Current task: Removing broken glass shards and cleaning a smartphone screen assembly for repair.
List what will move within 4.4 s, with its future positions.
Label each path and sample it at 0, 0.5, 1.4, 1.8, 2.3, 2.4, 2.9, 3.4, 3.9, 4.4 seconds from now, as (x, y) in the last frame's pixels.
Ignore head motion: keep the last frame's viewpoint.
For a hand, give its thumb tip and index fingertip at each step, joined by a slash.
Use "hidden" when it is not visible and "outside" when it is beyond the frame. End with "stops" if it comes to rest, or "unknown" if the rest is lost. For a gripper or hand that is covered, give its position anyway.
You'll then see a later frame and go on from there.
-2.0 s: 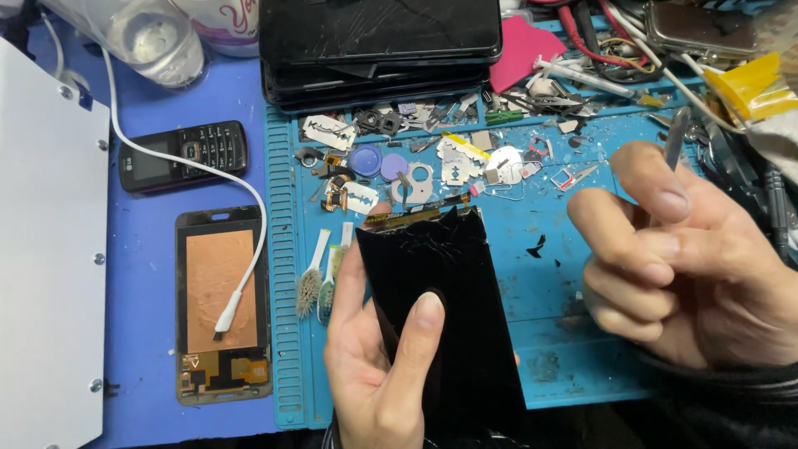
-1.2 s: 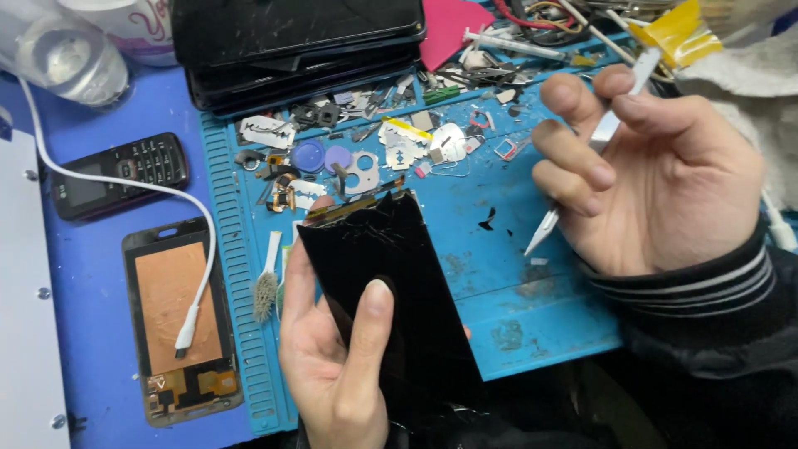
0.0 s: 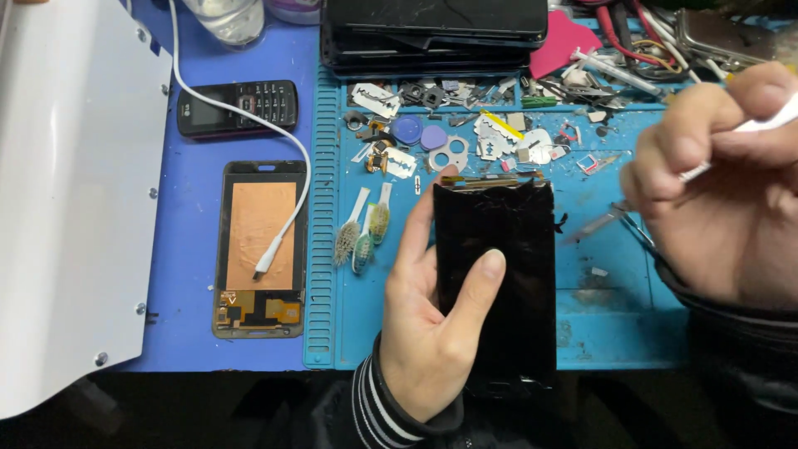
cracked black smartphone screen: (499, 287) (506, 277) (511, 267) (510, 265) (510, 265) (510, 264) (513, 268) (517, 270) (518, 273) (524, 275)
silver metal scalpel: (704, 165) (725, 237) (656, 136) (641, 145) (631, 150) (632, 150) (632, 152) (636, 151) (633, 145) (650, 144)
left hand: (497, 266)/(456, 171) (505, 272)/(465, 165) (505, 262)/(468, 160) (506, 261)/(471, 161) (506, 260)/(474, 161) (506, 261)/(475, 162) (512, 264)/(477, 164) (513, 267)/(484, 168) (514, 270)/(485, 170) (519, 275)/(495, 175)
right hand: (742, 141)/(763, 100) (740, 164)/(715, 157) (674, 118)/(654, 110) (646, 135)/(628, 128) (635, 138)/(634, 108) (635, 139)/(634, 110) (629, 139)/(626, 115) (626, 145)/(631, 119) (612, 153)/(613, 133) (630, 157)/(634, 117)

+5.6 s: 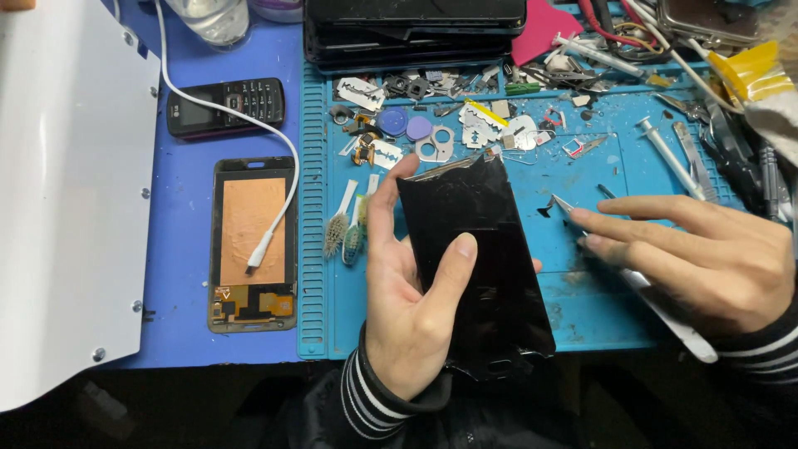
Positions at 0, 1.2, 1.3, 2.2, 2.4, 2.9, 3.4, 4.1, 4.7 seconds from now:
cracked black smartphone screen: (476, 264) (494, 286) (493, 287) (479, 264) (476, 263) (474, 251) (481, 245) stops
silver metal scalpel: (636, 281) (657, 307) (657, 308) (682, 190) (664, 147) (630, 148) (633, 150) (638, 154) (618, 158)
left hand: (470, 249)/(411, 152) (484, 267)/(429, 160) (481, 266)/(427, 160) (477, 251)/(418, 155) (476, 249)/(417, 155) (472, 240)/(421, 147) (477, 242)/(428, 146) (483, 239)/(437, 150) (481, 242)/(436, 154)
right hand: (615, 260)/(605, 245) (614, 287)/(599, 245) (633, 290)/(605, 254) (735, 126)/(668, 164) (625, 145)/(636, 105) (666, 119)/(628, 120) (643, 141)/(622, 131) (628, 157)/(620, 129) (604, 158)/(602, 143)

